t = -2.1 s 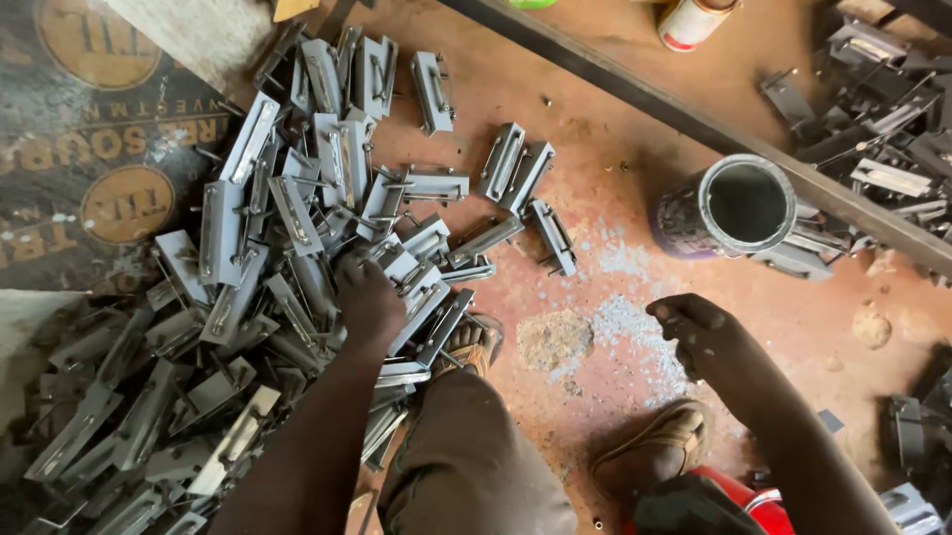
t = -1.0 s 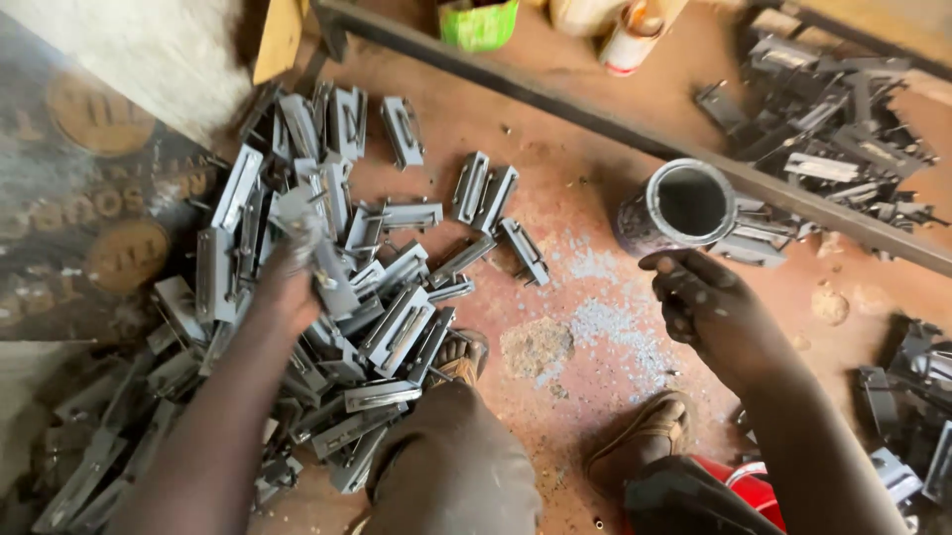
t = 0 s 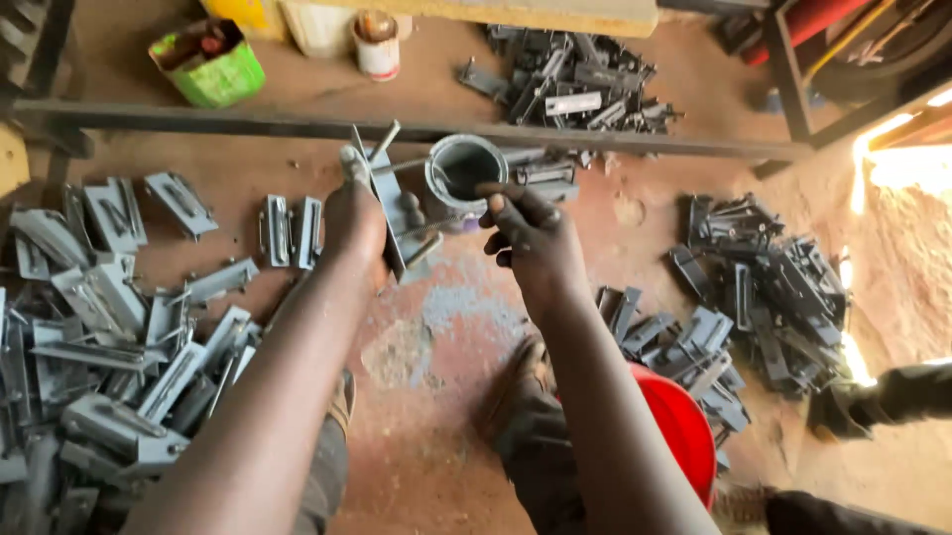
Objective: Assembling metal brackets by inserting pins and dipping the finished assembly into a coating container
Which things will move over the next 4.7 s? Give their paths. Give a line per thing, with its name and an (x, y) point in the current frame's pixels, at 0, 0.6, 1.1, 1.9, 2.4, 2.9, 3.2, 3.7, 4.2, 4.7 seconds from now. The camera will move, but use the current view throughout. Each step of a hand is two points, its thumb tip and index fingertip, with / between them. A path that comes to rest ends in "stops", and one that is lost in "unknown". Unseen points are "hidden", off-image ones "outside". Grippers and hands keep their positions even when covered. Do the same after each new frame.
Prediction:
grey metal angle bracket with bolts: (390, 205) (361, 201) (369, 197) (364, 200) (373, 202) (377, 203) (381, 206) (409, 230) (432, 240) (439, 243)
small steel hex nut: hidden (440, 211) (443, 225) hidden hidden hidden hidden (468, 249) (477, 267) (480, 278)
left hand: (377, 161)/(400, 180) (338, 153)/(366, 169) (358, 156)/(394, 179) (357, 158)/(395, 180) (362, 160)/(403, 189) (359, 147)/(405, 194) (368, 171)/(405, 202) (384, 163)/(414, 188) (424, 177)/(442, 204) (430, 182)/(451, 212)
right hand: (494, 195)/(488, 193) (440, 219)/(452, 222) (448, 220)/(448, 224) (444, 216)/(441, 226) (447, 210)/(438, 234) (442, 215)/(442, 255) (442, 218)/(446, 270) (650, 305)/(650, 325) (594, 431)/(601, 416) (581, 435)/(588, 419)

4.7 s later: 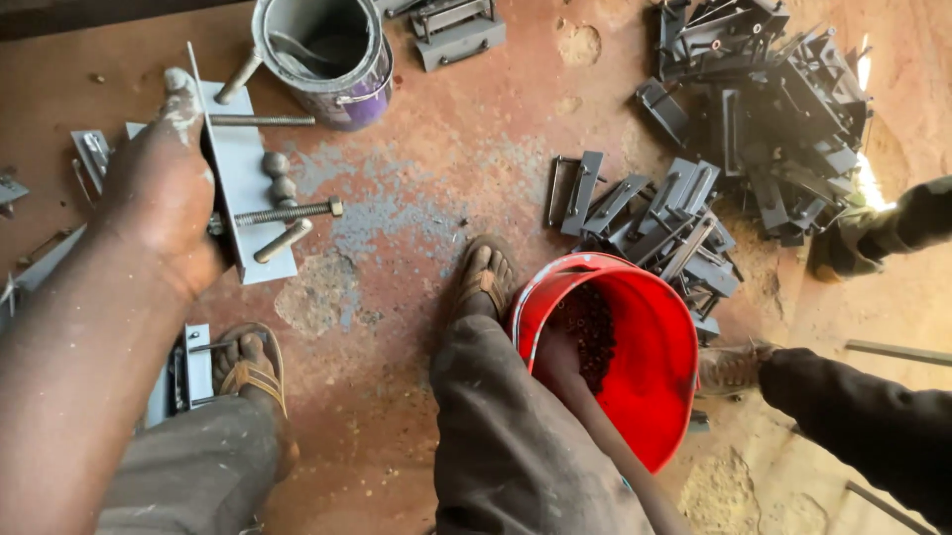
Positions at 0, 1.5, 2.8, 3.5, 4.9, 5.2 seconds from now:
grey metal angle bracket with bolts: (245, 171) (243, 181) (81, 121) (96, 130) (90, 135) (88, 131)
small steel hex nut: hidden hidden (222, 170) (216, 205) hidden hidden
left hand: (180, 69)/(243, 117) (209, 86)/(269, 133) outside/(80, 96) (2, 42)/(70, 94) outside/(75, 90) outside/(75, 88)
right hand: (561, 339)/(569, 319) (587, 327)/(599, 308) (224, 165)/(229, 144) (200, 204)/(215, 180) (178, 208)/(220, 257) (176, 226)/(222, 233)

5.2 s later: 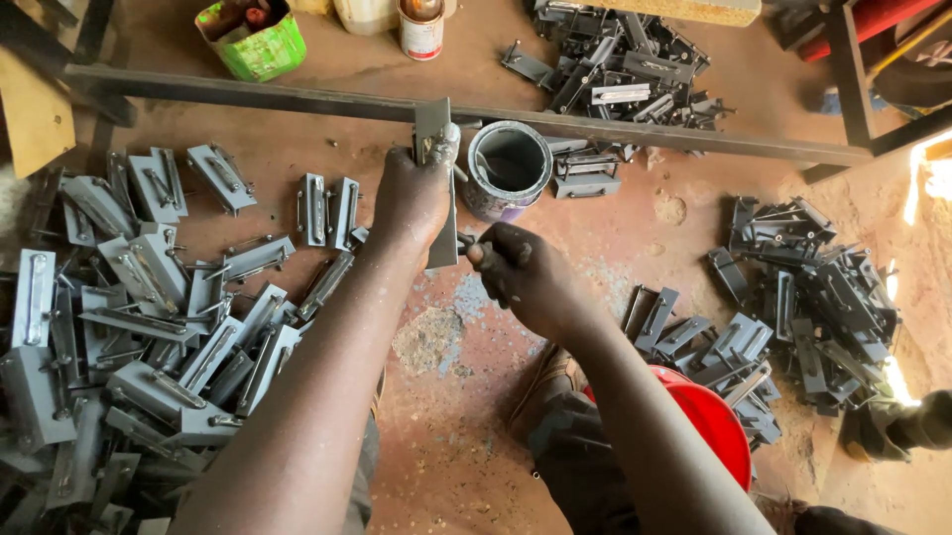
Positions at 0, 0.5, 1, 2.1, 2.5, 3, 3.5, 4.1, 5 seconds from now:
grey metal angle bracket with bolts: (439, 184) (443, 184) (439, 182) (444, 181) (442, 176) (466, 194) (473, 201) stops
small steel hex nut: hidden hidden hidden hidden (488, 241) (511, 254) (516, 264) stops
left hand: (458, 125)/(428, 158) (463, 128)/(430, 156) (455, 126)/(435, 156) (468, 126)/(437, 151) (450, 114)/(439, 152) (482, 125)/(500, 186) (486, 131)/(504, 189) stops
right hand: (468, 249)/(473, 260) (478, 229)/(480, 279) (462, 250)/(475, 270) (465, 239)/(479, 247) (545, 185)/(526, 212) (561, 184)/(533, 202) (555, 192)/(540, 190) (538, 204)/(548, 203) (560, 179)/(533, 195)

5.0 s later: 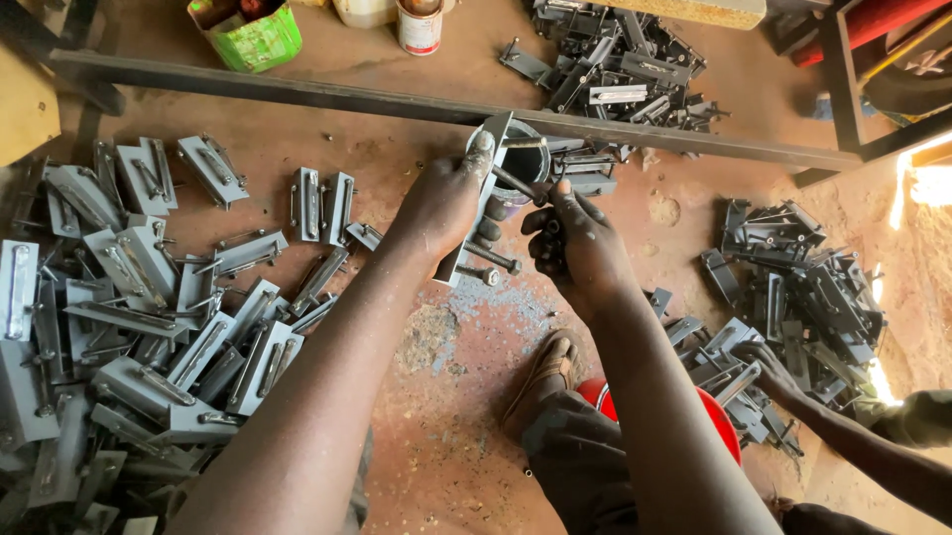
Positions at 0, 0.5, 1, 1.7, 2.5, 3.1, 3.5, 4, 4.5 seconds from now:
left hand: (488, 136)/(499, 185) (518, 144)/(519, 200) (489, 134)/(503, 180) (497, 131)/(505, 177) (496, 144)/(508, 190) stops
right hand: (561, 181)/(533, 196) (560, 184)/(536, 222) (555, 196)/(542, 190) (553, 193)/(544, 202) (567, 184)/(534, 217) (560, 180)/(531, 231) (553, 174)/(528, 214) (574, 174)/(538, 228) (556, 177)/(542, 227)

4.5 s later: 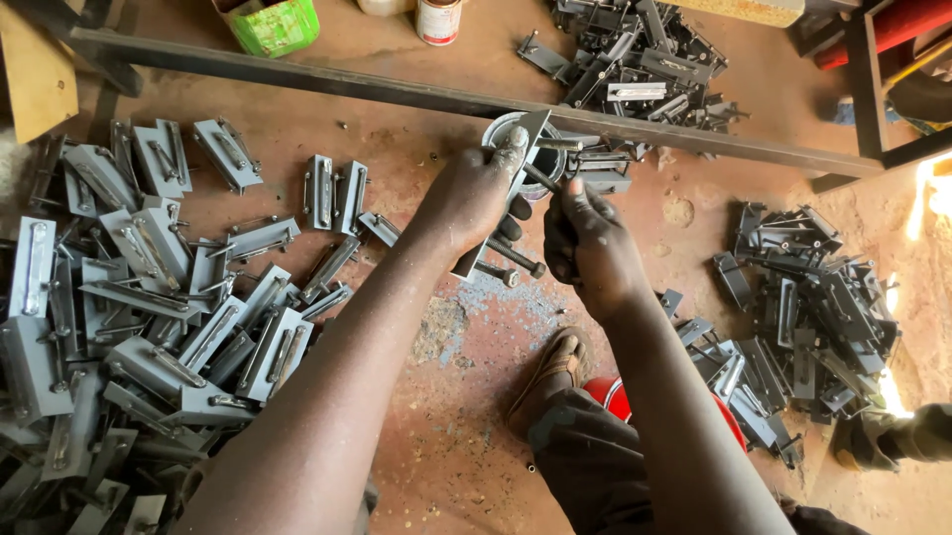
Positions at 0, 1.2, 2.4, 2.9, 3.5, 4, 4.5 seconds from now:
grey metal angle bracket with bolts: (503, 195) (504, 212) stops
small steel hex nut: (538, 270) (520, 283) (506, 292) stops
small steel hex nut: (512, 278) (505, 290) (494, 301) stops
small steel hex nut: (559, 189) (553, 223) (547, 240) stops
left hand: (522, 133)/(523, 181) (524, 153)/(516, 201) (533, 182)/(513, 194) (533, 173)/(507, 193) stops
right hand: (577, 173)/(559, 223) (581, 186)/(582, 185) (595, 174)/(571, 234) (553, 192)/(573, 200) (555, 189)/(573, 196) (589, 169)/(566, 210) (575, 175)/(562, 219)

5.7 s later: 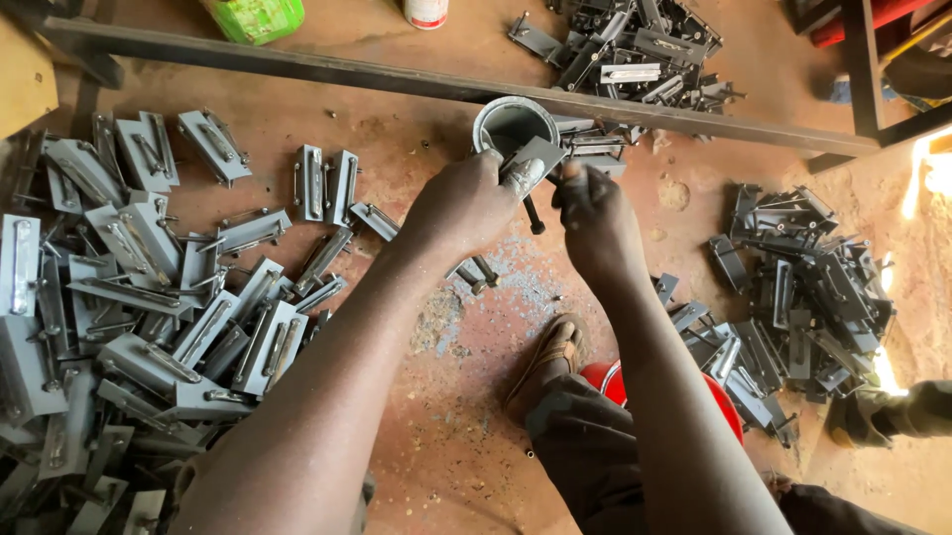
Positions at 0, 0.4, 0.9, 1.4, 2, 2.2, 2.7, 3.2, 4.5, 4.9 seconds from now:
grey metal angle bracket with bolts: (506, 208) (505, 208) (503, 204) (474, 193) (570, 183) (701, 56) hidden hidden hidden hidden
grey metal angle bracket with bolts: hidden hidden hidden hidden hidden hidden hidden (77, 423) (66, 280) (436, 162)
left hand: (523, 174)/(508, 178) (532, 167)/(511, 181) (530, 165)/(510, 178) (493, 151)/(440, 145) (509, 190)/(479, 190) (520, 186)/(484, 192) (290, 276)/(298, 272) (146, 385)/(113, 398) (4, 233)/(95, 205) (373, 98)/(450, 114)
right hand: (568, 155)/(552, 203) (588, 148)/(554, 208) (566, 156)/(561, 187) (477, 213)/(485, 215) (563, 225)/(556, 234) (680, 101)/(672, 120) (456, 181)/(456, 189) (384, 251)/(374, 258) (503, 203)/(496, 217) (536, 156)/(532, 157)

